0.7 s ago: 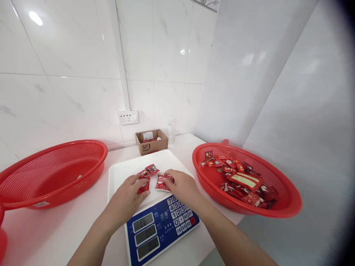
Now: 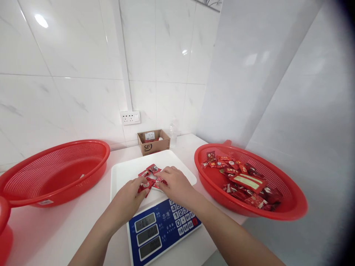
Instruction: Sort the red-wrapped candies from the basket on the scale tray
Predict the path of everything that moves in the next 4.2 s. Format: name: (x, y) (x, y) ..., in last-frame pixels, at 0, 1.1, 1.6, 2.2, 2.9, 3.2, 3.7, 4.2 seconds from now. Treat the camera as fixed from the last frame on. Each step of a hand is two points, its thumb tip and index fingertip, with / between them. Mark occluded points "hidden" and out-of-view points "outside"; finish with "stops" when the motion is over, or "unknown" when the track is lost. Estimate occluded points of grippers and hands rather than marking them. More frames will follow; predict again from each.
red KitKat packet: (159, 182) hidden (171, 178) stops
small red candy: (144, 174) (143, 176) (147, 180) (153, 185) (156, 190) (157, 192) (160, 197) (158, 196)
left hand: (146, 187)/(149, 187) (147, 177)/(145, 184) unknown
right hand: (157, 181)/(153, 175) (147, 176)/(145, 178) (171, 190)/(170, 165) (156, 191)/(153, 187) (159, 187)/(161, 195) (159, 187)/(162, 194) (160, 184)/(167, 196) (161, 184)/(172, 200)

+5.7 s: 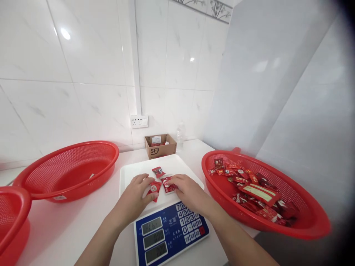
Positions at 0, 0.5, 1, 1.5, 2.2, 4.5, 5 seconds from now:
left hand: (154, 190)/(156, 182) (154, 190)/(156, 185) (149, 191)/(155, 189) (153, 196)/(158, 189) (154, 192)/(154, 190) (151, 184)/(150, 175) (153, 184)/(151, 176)
right hand: (177, 189)/(164, 185) (162, 177)/(155, 172) (164, 180)/(152, 178) (168, 185)/(165, 170) (159, 182)/(150, 176) (220, 170)/(219, 168) unknown

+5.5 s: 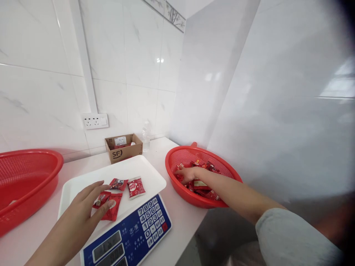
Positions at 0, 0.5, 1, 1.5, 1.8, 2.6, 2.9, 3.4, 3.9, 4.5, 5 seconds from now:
dark red flat packet: hidden hidden hidden hidden hidden hidden (182, 157) (134, 185) (96, 187) (83, 199) (88, 202)
red packet with checkered ends: hidden hidden hidden hidden hidden hidden (191, 170) (161, 204) (140, 206) (133, 186) (127, 197)
left hand: (109, 198)/(109, 187) (109, 198)/(110, 187) (111, 199)/(111, 189) (110, 199)/(111, 188) (111, 199)/(112, 188) (111, 199)/(112, 188) (112, 200)/(113, 188) (119, 200)/(125, 192) (91, 186)/(99, 181) (80, 195)/(81, 180) (116, 211)/(115, 186)
right hand: (178, 182)/(176, 178) (180, 168)/(179, 166) (184, 185)/(175, 174) (179, 178)/(178, 173) (184, 164)/(184, 162) unknown

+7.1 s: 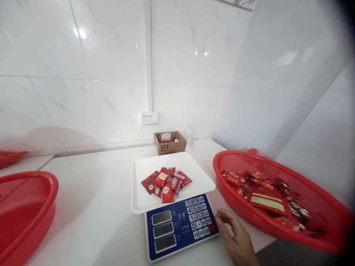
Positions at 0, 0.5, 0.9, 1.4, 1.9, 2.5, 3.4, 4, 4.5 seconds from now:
red packet with round emblem: (167, 193) (167, 193) (167, 193) (167, 193) (167, 193) (167, 188) (166, 186) stops
dark red flat packet: (150, 183) (150, 183) (150, 183) (150, 183) (154, 176) hidden hidden hidden (153, 173)
red packet with checkered ends: (177, 183) (177, 183) (177, 183) (177, 183) (177, 181) (176, 179) hidden hidden (185, 177)
red packet with yellow label: (161, 178) (161, 178) (161, 178) (161, 178) (162, 177) (162, 175) (165, 174) (169, 168) (173, 169)
right hand: (217, 217)/(215, 211) (221, 218)/(219, 209) (223, 217)/(217, 209) (222, 222)/(218, 219) (178, 188)/(172, 179) (173, 192)/(166, 175) (170, 189)/(164, 172) (177, 188)/(168, 174) (187, 186)/(180, 176)

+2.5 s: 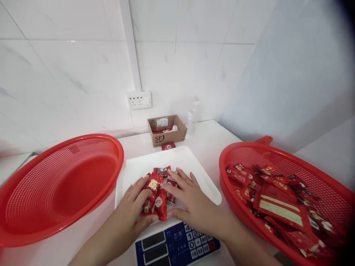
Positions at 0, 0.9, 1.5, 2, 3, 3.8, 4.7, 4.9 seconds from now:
dark red flat packet: hidden hidden hidden (139, 195) (141, 181) (132, 205) (99, 173) (99, 173)
red packet with checkered ends: (171, 192) hidden hidden (183, 187) (178, 186) (180, 187) (185, 188) (187, 186)
red packet with yellow label: (154, 185) (159, 177) (163, 175) (168, 178) stops
left hand: (155, 211)/(157, 194) (159, 200)/(164, 181) (154, 212)/(164, 185) (140, 203)/(144, 187) (152, 185)/(151, 170) (143, 224)/(142, 204) (139, 177)/(136, 164) (160, 204)/(162, 184)
right hand: (167, 212)/(160, 185) (166, 194)/(158, 175) (172, 202)/(162, 181) (186, 200)/(177, 183) (183, 194)/(175, 181) (184, 195)/(177, 181) (192, 193)/(180, 181) (196, 189)/(182, 181)

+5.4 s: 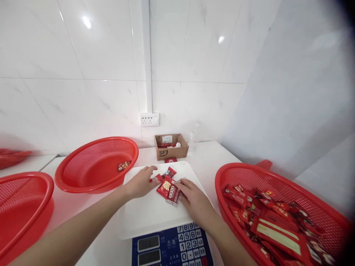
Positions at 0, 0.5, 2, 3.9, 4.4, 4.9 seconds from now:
red KitKat packet: hidden hidden (168, 191) (114, 172) stops
red packet with round emblem: (158, 179) hidden (95, 178) stops
red packet with checkered ends: (173, 194) (183, 189) (125, 164) stops
red packet with yellow label: (165, 187) (173, 181) hidden (99, 169) stops
shiny red-orange candy packet: hidden hidden hidden hidden (235, 206) (248, 184)
left hand: (158, 181)/(158, 171) (177, 193)/(178, 181) (174, 184)/(173, 186) unknown
right hand: (183, 195)/(174, 183) (185, 197)/(178, 183) (172, 203)/(168, 181) (226, 197)/(223, 187) (234, 212)/(230, 206) (234, 183)/(236, 187)

